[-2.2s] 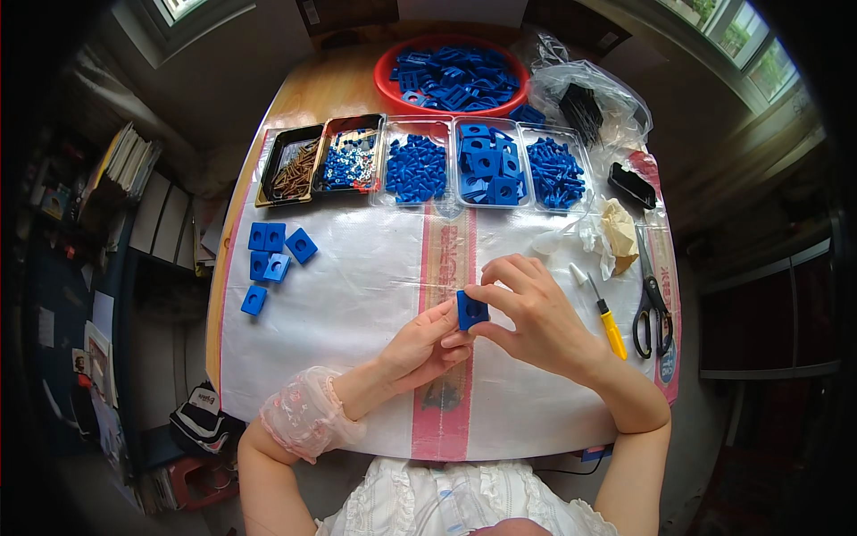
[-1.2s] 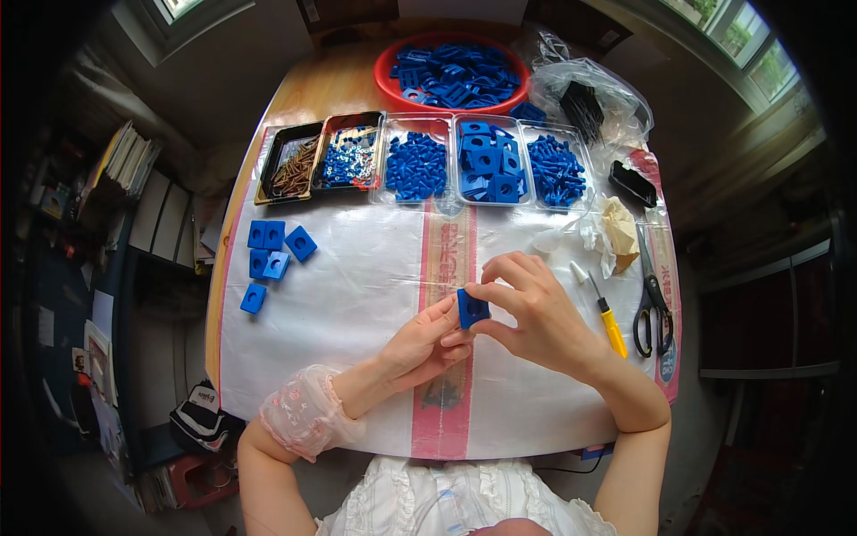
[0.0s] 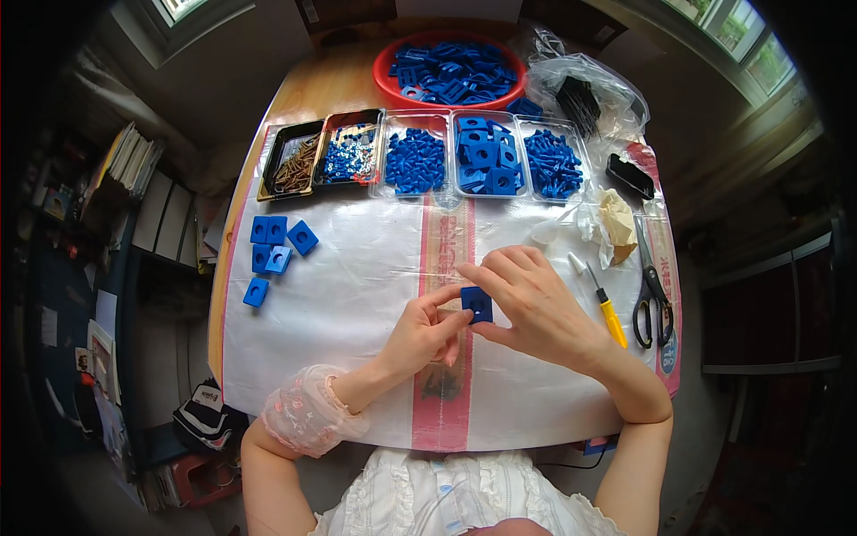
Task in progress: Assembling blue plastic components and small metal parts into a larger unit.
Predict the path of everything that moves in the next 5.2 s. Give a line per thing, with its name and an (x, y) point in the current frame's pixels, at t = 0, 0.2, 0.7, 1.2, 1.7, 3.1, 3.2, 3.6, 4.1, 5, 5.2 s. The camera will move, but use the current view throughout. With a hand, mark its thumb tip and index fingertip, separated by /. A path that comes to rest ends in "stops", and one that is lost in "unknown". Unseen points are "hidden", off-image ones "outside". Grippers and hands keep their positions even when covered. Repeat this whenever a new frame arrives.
blue square plastic block with round hole: (477, 304) (478, 305) (479, 307) (486, 310) (489, 315) (488, 317) stops
left hand: (469, 314)/(479, 289) (470, 314)/(483, 290) (471, 313)/(484, 290) (477, 321)/(491, 294) (476, 325)/(494, 299) stops
right hand: (483, 319)/(472, 272) (498, 297)/(494, 244) (502, 298)/(502, 256) (506, 307)/(484, 287) (498, 312)/(490, 287) (498, 312)/(496, 287) (498, 314)/(498, 288) (492, 318)/(487, 300) (494, 318)/(482, 303) stops

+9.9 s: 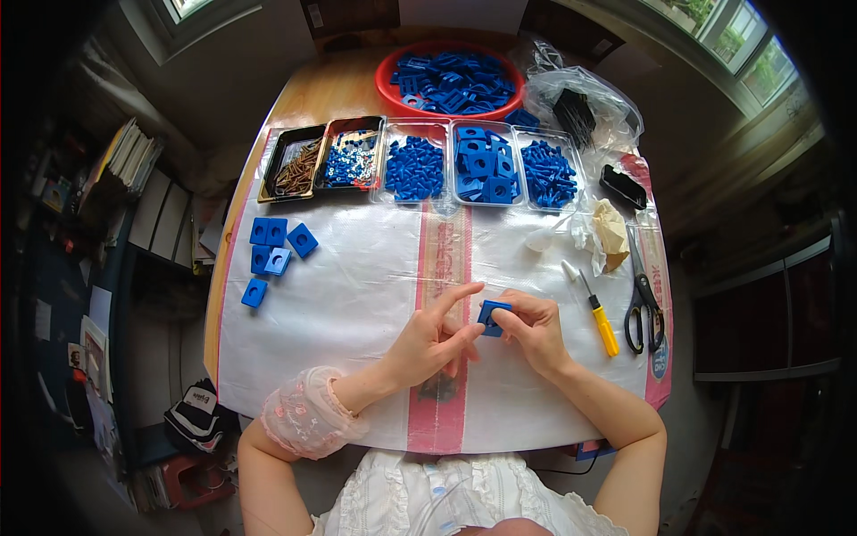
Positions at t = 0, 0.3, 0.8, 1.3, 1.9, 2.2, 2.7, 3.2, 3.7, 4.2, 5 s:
left hand: (477, 328)/(482, 286) (425, 310)/(432, 291) outside outside (434, 328)/(432, 285) (484, 325)/(485, 307) (476, 323)/(481, 319) (477, 327)/(477, 323) (476, 324)/(480, 313) (478, 326)/(485, 314) (477, 337)/(481, 315)

